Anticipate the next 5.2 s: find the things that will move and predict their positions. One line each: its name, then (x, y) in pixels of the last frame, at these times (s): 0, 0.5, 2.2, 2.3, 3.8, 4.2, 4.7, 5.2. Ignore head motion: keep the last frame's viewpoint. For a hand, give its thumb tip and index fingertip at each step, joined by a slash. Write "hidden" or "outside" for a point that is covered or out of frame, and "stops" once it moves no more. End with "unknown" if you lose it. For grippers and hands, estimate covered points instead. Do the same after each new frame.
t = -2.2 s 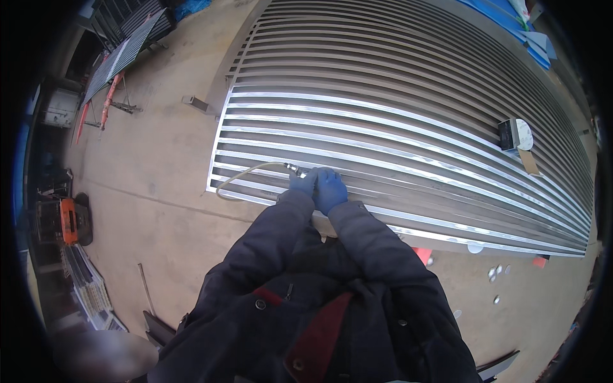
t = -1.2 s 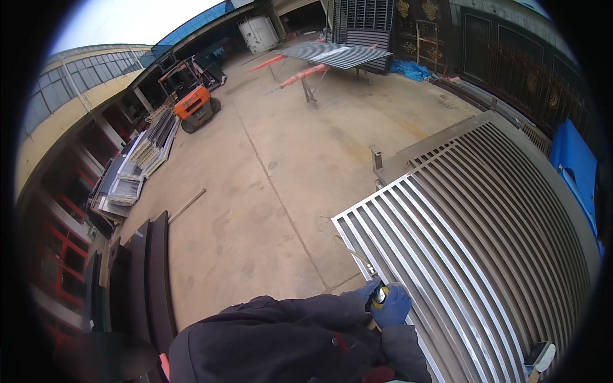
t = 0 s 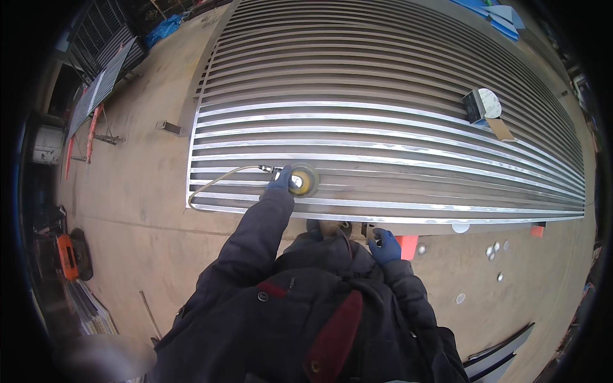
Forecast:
pneumatic disc sander: (299, 181) (297, 182) (327, 186) (327, 185) (317, 173) (314, 170) stops
yellowish air hose: (216, 180) (223, 188) (276, 203) (276, 202) (231, 181) (226, 185) (222, 186) (230, 187)
left hand: (291, 171)/(290, 175) (287, 166)/(298, 178) (265, 219)/(258, 210) (267, 219)/(260, 209) (218, 214)/(228, 217) (216, 215)/(222, 217) (215, 218)/(221, 220) (221, 218)/(228, 219)
right hand: (369, 241)/(374, 232) (301, 194)/(301, 166) (328, 191)/(329, 173) (329, 192)/(329, 174) (314, 179)/(324, 165) (313, 178)/(320, 162) stops

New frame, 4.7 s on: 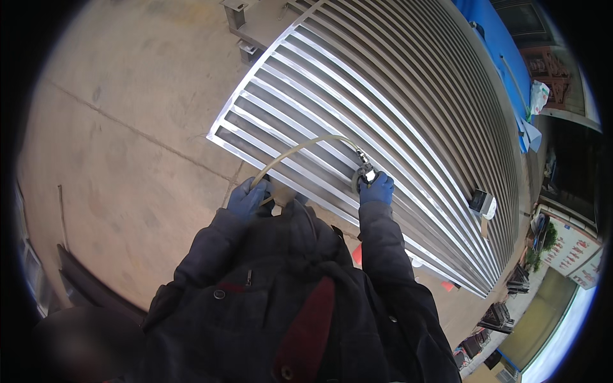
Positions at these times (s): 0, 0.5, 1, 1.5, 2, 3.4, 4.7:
pneumatic disc sander: (368, 176) (371, 178) (374, 182) (349, 164) (365, 177) (373, 175) (378, 174)
yellowish air hose: (292, 149) (296, 152) (300, 156) (260, 134) (288, 143) (317, 163) (312, 187)
left hand: (263, 184)/(268, 188) (266, 185)/(272, 187) (265, 184)/(269, 186) (228, 171)/(237, 177) (248, 173)/(254, 177) (276, 219)/(285, 219) (283, 230)/(295, 232)
right hand: (362, 182)/(379, 175) (366, 184)/(382, 177) (366, 188)/(384, 181) (344, 170)/(359, 162) (355, 179)/(375, 176) (369, 181)/(382, 172) (374, 179)/(386, 167)

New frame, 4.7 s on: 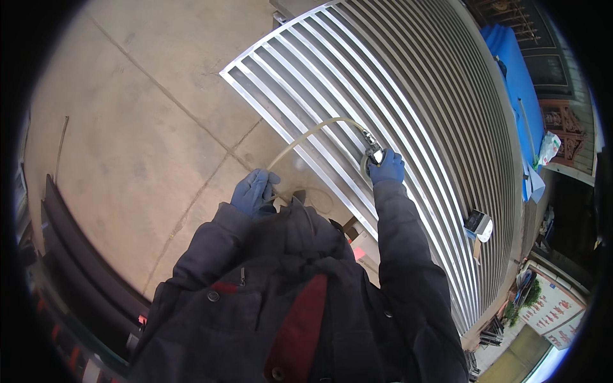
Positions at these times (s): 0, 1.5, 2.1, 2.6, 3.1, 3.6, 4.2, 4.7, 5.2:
pneumatic disc sander: (375, 158) (380, 164) (384, 163) (390, 176) (391, 178) (377, 149) (394, 186) (377, 172) (395, 206)
yellowish air hose: (306, 135) (298, 167) (302, 172) (314, 177) (320, 188) (302, 179) (323, 206) (305, 203) (339, 233)
left hand: (264, 172)/(275, 180) (266, 205)/(278, 209) (267, 206)/(279, 211) (275, 206)/(284, 212) (285, 222)/(294, 226) (271, 219)/(284, 222) (289, 234)/(298, 235) (276, 247)/(287, 247) (310, 278)/(320, 276)
right hand: (371, 162)/(385, 153) (377, 170)/(388, 158) (381, 171)/(392, 157) (385, 180)/(397, 170) (387, 183)/(399, 174) (377, 156)/(386, 139) (389, 193)/(402, 179) (377, 179)/(384, 165) (391, 210)/(402, 198)

